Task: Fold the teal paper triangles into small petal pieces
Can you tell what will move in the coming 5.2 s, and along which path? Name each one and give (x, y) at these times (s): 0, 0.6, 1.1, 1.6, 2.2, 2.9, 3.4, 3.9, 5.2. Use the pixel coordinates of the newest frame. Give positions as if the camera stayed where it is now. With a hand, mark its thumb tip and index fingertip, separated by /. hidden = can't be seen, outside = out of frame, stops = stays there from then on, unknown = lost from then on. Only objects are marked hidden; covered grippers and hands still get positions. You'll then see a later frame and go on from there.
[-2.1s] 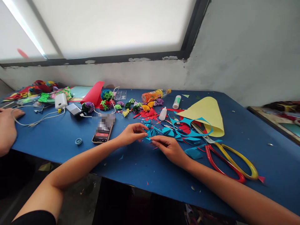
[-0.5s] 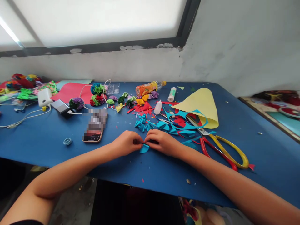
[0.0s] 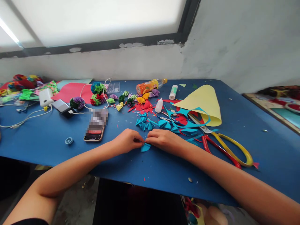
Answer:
small teal paper piece: (146, 147) (146, 146) (146, 146) (147, 146) (145, 145) (148, 133) (147, 135) stops
left hand: (142, 144)/(144, 144) (144, 152)/(143, 144) (143, 144)/(145, 142) (144, 151)/(145, 142) (146, 140)/(144, 141) (147, 133)/(147, 131) (146, 133)/(147, 131) (145, 138)/(149, 135) (148, 141)/(148, 135)
right hand: (149, 142)/(147, 143) (149, 141)/(149, 141) (153, 142)/(150, 142) (155, 139)/(151, 141) (149, 138)/(147, 139) (146, 132)/(147, 133) (147, 135)/(147, 133) (149, 136)/(149, 134) (151, 138)/(149, 136)

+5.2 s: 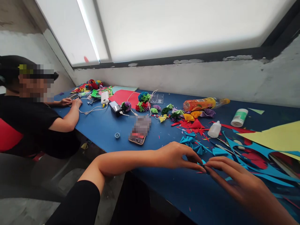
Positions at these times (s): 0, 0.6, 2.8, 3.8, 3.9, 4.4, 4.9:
small teal paper piece: hidden hidden hidden (199, 154) (198, 158) (190, 179) (189, 179)
left hand: (204, 172)/(201, 165) (200, 167)/(206, 164) (175, 150)/(193, 139) (196, 159)/(199, 155) (195, 161)/(194, 161) (188, 171)/(188, 173) (184, 172)/(186, 174)
right hand: (210, 171)/(204, 166) (211, 170)/(207, 166) outside (204, 162)/(198, 162) (203, 162)/(200, 162) (195, 175)/(192, 177) (193, 176)/(191, 176)

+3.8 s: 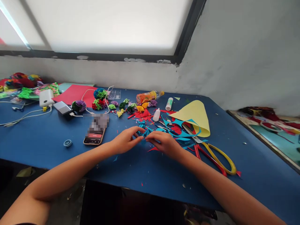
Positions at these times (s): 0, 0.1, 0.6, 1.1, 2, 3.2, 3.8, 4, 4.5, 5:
small teal paper piece: (145, 134) (145, 137) (142, 156) (142, 156) (142, 155) (143, 152) (144, 146) (144, 146) (146, 138) (146, 137)
left hand: (143, 138)/(146, 135) (143, 141)/(143, 141) (140, 150)/(141, 152) (138, 152)/(140, 153) (138, 153)/(133, 158) (142, 148)/(142, 151) (143, 144)/(142, 147) (144, 143)/(144, 145) (145, 138)/(145, 137) (145, 138)/(145, 137)
right hand: (148, 139)/(145, 141) (147, 139)/(146, 140) (145, 152)/(144, 153) (144, 153)/(143, 153) (150, 152)/(149, 156) (145, 147)/(145, 147) (146, 142)/(145, 145) (147, 141)/(146, 144) (148, 138)/(149, 140) (149, 136)/(148, 139)

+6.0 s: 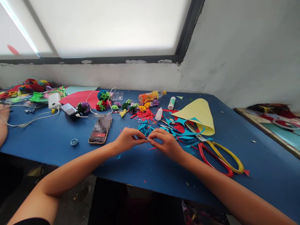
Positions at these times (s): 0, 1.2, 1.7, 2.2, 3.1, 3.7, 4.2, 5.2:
small teal paper piece: (147, 139) (143, 132) (134, 125) hidden hidden hidden hidden hidden
small teal paper piece: hidden hidden hidden hidden hidden (148, 138) (148, 135) (146, 145)
left hand: (148, 140)/(145, 140) (145, 133)/(143, 133) (134, 123)/(135, 124) (142, 137)/(142, 122) (138, 128)/(141, 124) (147, 138)/(148, 139) (146, 136)/(148, 136) (150, 142)/(151, 141)
right hand: (149, 139)/(149, 142) (182, 160)/(156, 151) unknown

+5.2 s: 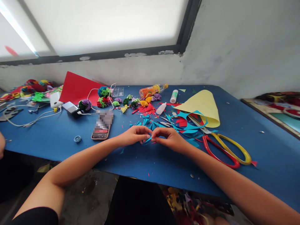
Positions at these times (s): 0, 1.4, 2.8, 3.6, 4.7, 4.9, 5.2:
small teal paper piece: (149, 139) (145, 149) (146, 149) (149, 142) (150, 137) (149, 136) (147, 134)
left hand: (152, 136)/(153, 135) (143, 146)/(145, 146) (143, 145)/(144, 146) (150, 139)/(149, 142) (149, 136)/(149, 137) (148, 135)/(150, 137) (149, 131)/(150, 132)
right hand: (151, 139)/(152, 139) (151, 147)/(148, 146) (151, 145)/(150, 146) (153, 136)/(153, 138) (152, 135)/(149, 137) (152, 135)/(149, 137) (151, 134)/(151, 133)

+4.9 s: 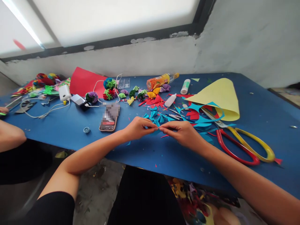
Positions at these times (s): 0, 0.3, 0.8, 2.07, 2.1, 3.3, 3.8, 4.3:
small teal paper piece: (157, 129) (156, 127) (160, 129) (162, 130) (162, 130) (160, 128) (160, 122) (156, 139)
left hand: (157, 129)/(158, 130) (158, 125)/(158, 125) (158, 126)/(158, 127) (160, 132)/(161, 131) (160, 131)/(161, 131) (161, 128)/(157, 123) (160, 125)/(157, 126) (156, 135)/(156, 135)
right hand: (161, 128)/(158, 130) (160, 127)/(160, 127) (162, 127)/(161, 129) (166, 128)/(165, 131) (166, 129)/(165, 132) (162, 128)/(162, 131) (162, 125)/(164, 128) (157, 134)/(155, 135)

